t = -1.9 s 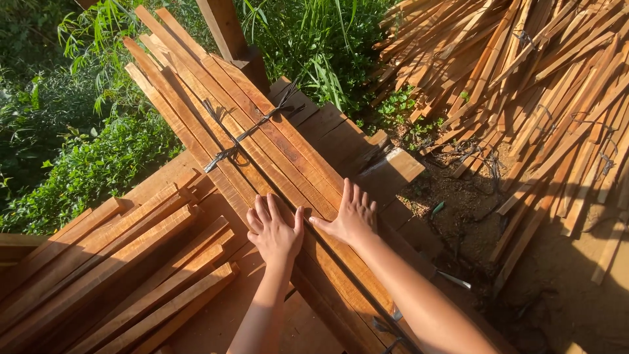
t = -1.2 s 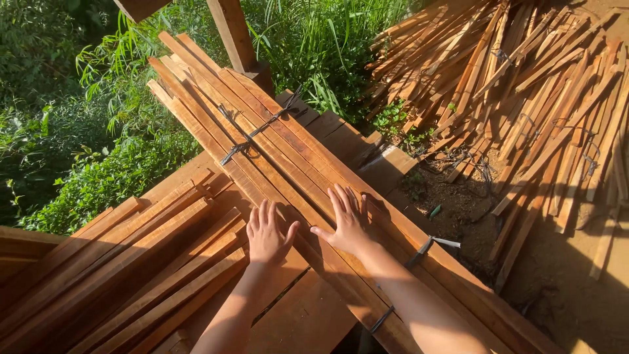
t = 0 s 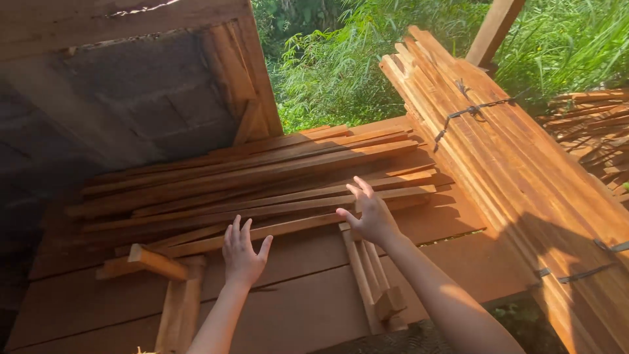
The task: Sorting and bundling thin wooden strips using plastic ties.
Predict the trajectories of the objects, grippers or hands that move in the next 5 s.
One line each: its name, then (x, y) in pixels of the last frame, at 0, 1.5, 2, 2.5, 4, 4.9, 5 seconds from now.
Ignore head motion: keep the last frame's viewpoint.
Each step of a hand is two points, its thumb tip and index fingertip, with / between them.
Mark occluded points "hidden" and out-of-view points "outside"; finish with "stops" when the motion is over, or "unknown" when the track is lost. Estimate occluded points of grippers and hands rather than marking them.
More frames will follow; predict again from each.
light orange wooden strip: (270, 231) (270, 231) (267, 224) (256, 203) (275, 254) (271, 309) (270, 306)
left hand: (271, 235)/(251, 219) (236, 254)/(228, 236) (229, 243)/(227, 228) (199, 232)/(196, 217) (233, 282)/(234, 268) (229, 330)/(220, 317) (229, 329)/(221, 317)
right hand: (339, 211)/(348, 185) (306, 238)/(306, 215) (306, 222)/(300, 206) (285, 206)/(287, 190) (290, 257)/(294, 244) (282, 316)/(293, 296) (283, 315)/(293, 296)

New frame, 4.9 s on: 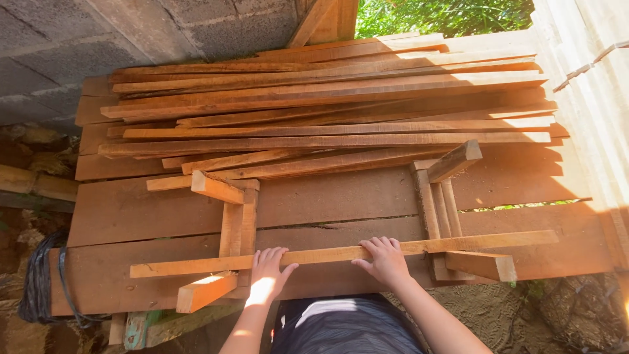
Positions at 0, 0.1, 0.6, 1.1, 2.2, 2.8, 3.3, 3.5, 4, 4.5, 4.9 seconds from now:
long brown wooden strip: (324, 142) (324, 142) (324, 142) (324, 142) (324, 142) (324, 142) (324, 142) (322, 142) (325, 153) (323, 142) (324, 206)
left hand: (296, 264)/(286, 249) (297, 263)/(286, 249) (298, 265)/(287, 251) (296, 266)/(290, 251) (321, 263)/(316, 252) (318, 245)/(310, 250) (286, 154)/(276, 126) (281, 152)/(276, 131) (280, 163)/(281, 148) (277, 159)/(278, 145) (284, 215)/(285, 207)
right hand: (353, 260)/(363, 241) (354, 260)/(363, 241) (355, 261)/(363, 243) (360, 257)/(364, 244) (345, 259)/(353, 248) (345, 237)/(353, 236) (355, 150)/(358, 121) (359, 152)/(357, 124) (364, 155)/(360, 144) (367, 142)/(383, 141) (368, 204)/(383, 197)

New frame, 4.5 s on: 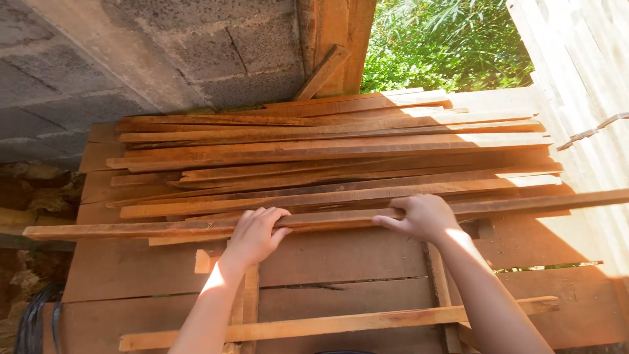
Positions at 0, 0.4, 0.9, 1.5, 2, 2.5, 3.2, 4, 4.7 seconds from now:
light orange wooden strip: (339, 323) (339, 323) (339, 323) (341, 325) (340, 327) (343, 330) (344, 328) (342, 323) (335, 293)
long brown wooden strip: (332, 218) (333, 285) (340, 266) (348, 284) (349, 307) (353, 306) (353, 310) (349, 307) (345, 310)
left hand: (284, 233)/(286, 217) (291, 294)/(291, 284) (295, 276)/(291, 256) (329, 334)/(331, 328) (323, 340)/(329, 336) (326, 345)/(331, 339) (326, 341)/(329, 337) (316, 335)/(312, 293) (328, 322)/(306, 318)
right hand: (378, 222)/(394, 216) (380, 286)/(394, 272) (361, 269)/(371, 252) (347, 289)/(354, 277) (352, 310)/(357, 298) (356, 313)/(363, 298) (347, 315)/(355, 302) (360, 330)/(355, 294) (349, 321)/(365, 309)

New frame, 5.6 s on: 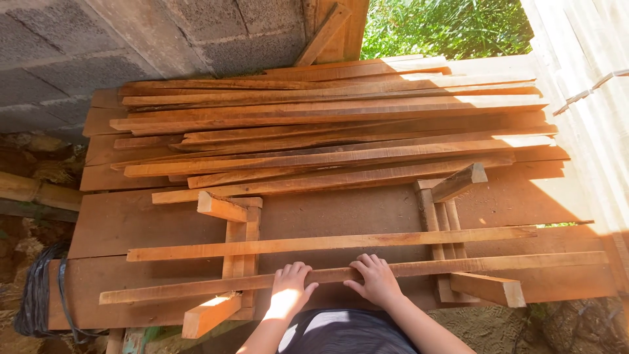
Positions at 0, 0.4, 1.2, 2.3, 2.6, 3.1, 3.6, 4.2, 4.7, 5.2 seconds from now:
light orange wooden strip: (332, 242) (332, 242) (335, 260) (337, 258) (337, 258) (339, 260) stops
left hand: (314, 284)/(309, 271) (314, 284)/(309, 271) (315, 284)/(306, 250) (314, 286)/(306, 251) (315, 285)/(306, 252) (315, 286)/(306, 257) (317, 286)/(309, 256) (315, 288)/(305, 259) (315, 285)/(306, 257) (314, 289)/(303, 266)
right hand: (346, 281)/(351, 264) (345, 279)/(355, 264) (335, 262)/(339, 249) (333, 265)/(345, 254) (333, 265)/(341, 252) (331, 266)/(346, 256) (330, 271)/(348, 259) (331, 271)/(346, 253) (333, 268)/(345, 251) (333, 273)/(357, 264)

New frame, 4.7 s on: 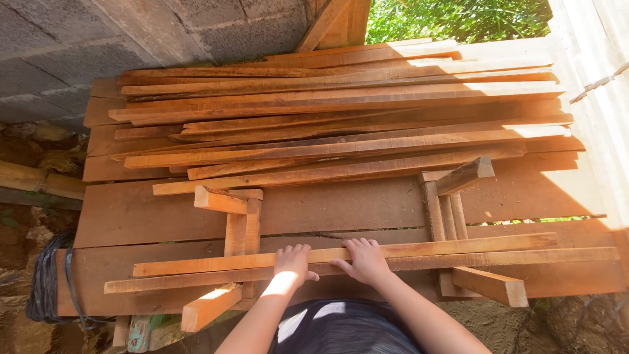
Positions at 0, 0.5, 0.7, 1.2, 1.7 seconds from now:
orange-brown wooden strip: (346, 147) (346, 147) (346, 147) (346, 147) (327, 142)
left hand: (316, 280)/(307, 252) (315, 284)/(304, 261) (315, 282)/(303, 265) (289, 171)/(281, 151) (259, 152)/(258, 137)
right hand: (333, 264)/(346, 247) (333, 269)/(358, 260) (333, 265)/(355, 261) (359, 165)/(364, 143) (367, 152)/(372, 134)

